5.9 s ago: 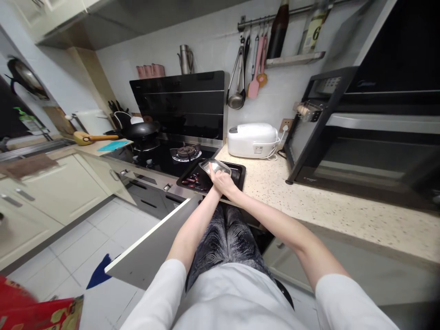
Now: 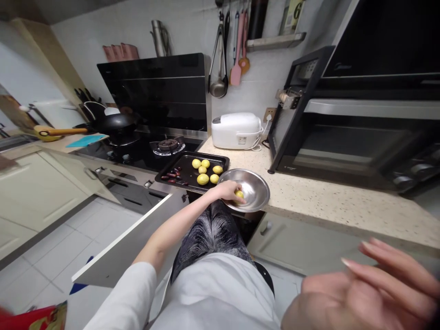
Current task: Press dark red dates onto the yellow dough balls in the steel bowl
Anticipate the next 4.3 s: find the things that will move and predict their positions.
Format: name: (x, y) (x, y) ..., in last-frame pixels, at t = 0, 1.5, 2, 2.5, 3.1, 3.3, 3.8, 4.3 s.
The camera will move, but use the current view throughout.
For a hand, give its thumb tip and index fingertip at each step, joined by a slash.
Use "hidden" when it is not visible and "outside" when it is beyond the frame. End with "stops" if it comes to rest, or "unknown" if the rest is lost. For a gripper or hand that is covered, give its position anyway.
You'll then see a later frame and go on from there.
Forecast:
yellow dough ball: (239, 194) (251, 192) stops
yellow dough ball: (203, 179) (205, 178) (223, 177) (246, 196) (241, 198) stops
left hand: (244, 204)/(240, 196) (207, 183)/(207, 174) (225, 183)/(224, 173) (245, 205)/(248, 195) (239, 202)/(243, 193) (237, 201)/(241, 193) (214, 180)/(220, 174) (214, 180)/(216, 173)
right hand: (381, 299)/(369, 275) (252, 211)/(249, 202) stops

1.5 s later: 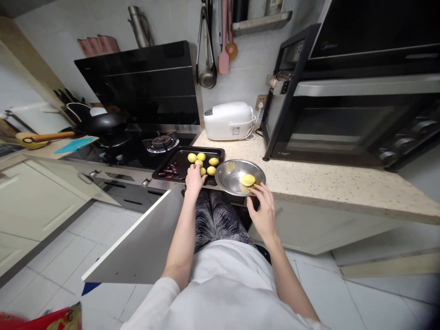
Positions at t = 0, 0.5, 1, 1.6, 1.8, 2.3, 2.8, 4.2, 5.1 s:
yellow dough ball: (202, 171) (219, 167) (243, 184) (238, 186) stops
yellow dough ball: (211, 171) (211, 171) (211, 171) (211, 171) (211, 171) (211, 169) (210, 168) (229, 181) (230, 179)
left hand: (205, 176)/(203, 167) (223, 173)/(221, 164) (243, 193)/(245, 183) (237, 191)/(240, 182) (235, 190)/(239, 182) (211, 172)/(216, 165) (212, 172)/(212, 165) (230, 181)/(238, 179) (214, 166)/(220, 162)

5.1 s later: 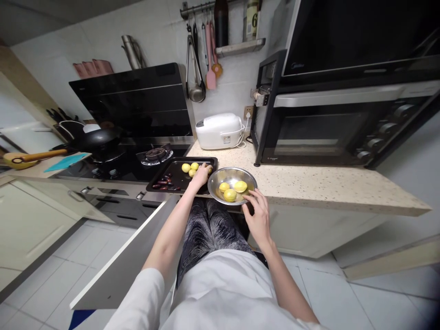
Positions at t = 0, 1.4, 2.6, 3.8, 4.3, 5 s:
yellow dough ball: (208, 169) (230, 181) stops
yellow dough ball: (192, 172) (192, 172) (193, 171) (244, 188) (241, 194) (240, 193)
left hand: (208, 175)/(214, 171) (231, 184)/(235, 180) (194, 176)/(197, 170) (239, 207)/(238, 190) (231, 204)/(236, 197) (228, 202)/(235, 197)
right hand: (246, 203)/(242, 198) (246, 203)/(242, 197) (250, 203)/(246, 191) (242, 192)/(243, 187) (246, 194)/(243, 194) (242, 201)/(237, 197)

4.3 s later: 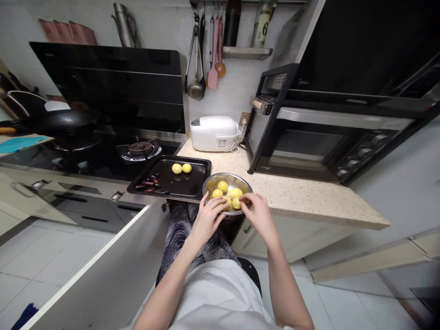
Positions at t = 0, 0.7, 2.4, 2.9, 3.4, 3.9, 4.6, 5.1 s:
yellow dough ball: (177, 169) (177, 169) (230, 178) (235, 182) stops
left hand: (226, 213)/(232, 206) (223, 210)/(230, 206) (231, 184)/(235, 175) (235, 185)/(241, 180) (235, 184)/(235, 180) (232, 184)/(234, 179) (221, 181)/(232, 177) (187, 174)/(192, 167)
right hand: (243, 203)/(239, 203) (239, 211)/(233, 206) unknown

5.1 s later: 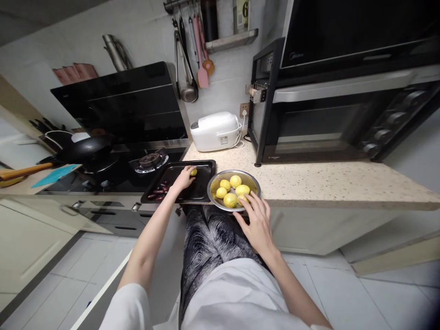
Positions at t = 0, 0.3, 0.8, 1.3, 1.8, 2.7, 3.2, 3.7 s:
yellow dough ball: (193, 171) (195, 171) (220, 176) (233, 187) stops
left hand: (194, 178)/(197, 170) (194, 177)/(197, 171) (221, 182)/(223, 173) (233, 192)/(237, 184) (234, 187)/(236, 184) (239, 215)/(239, 188) (240, 210)/(239, 185) (239, 210)/(241, 187)
right hand: (235, 211)/(237, 199) (230, 211)/(231, 199) (233, 209)/(231, 199) (238, 210)/(235, 198) (241, 208)/(236, 197) (243, 190)/(245, 187) (239, 191)/(248, 189) (242, 188)/(246, 185)

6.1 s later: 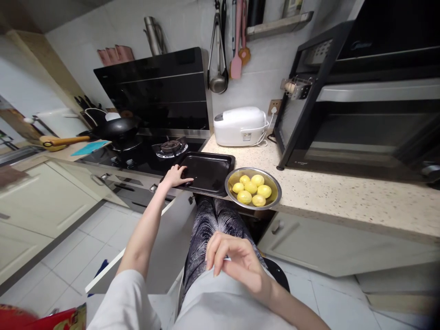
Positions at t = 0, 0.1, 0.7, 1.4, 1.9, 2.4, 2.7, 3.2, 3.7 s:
dark red date: hidden hidden hidden hidden (255, 198) (255, 176) (253, 177) stops
handful of dark red dates: (183, 173) (184, 172) (186, 170) (234, 199) hidden hidden hidden hidden hidden
left hand: (191, 179)/(186, 169) (191, 179)/(187, 171) (189, 173)/(191, 172) (239, 203)/(242, 196) (245, 212)/(257, 203) (234, 205)/(246, 198) (235, 205)/(248, 199) (236, 204)/(241, 192) (241, 211)/(239, 189)
right hand: (219, 265)/(217, 282) (218, 264)/(217, 281) (213, 259)/(213, 279) (246, 210)/(245, 209) (255, 202)/(258, 198) (258, 179)/(254, 176) (254, 179)/(250, 178) (258, 187)/(252, 187) (243, 216)/(230, 205)

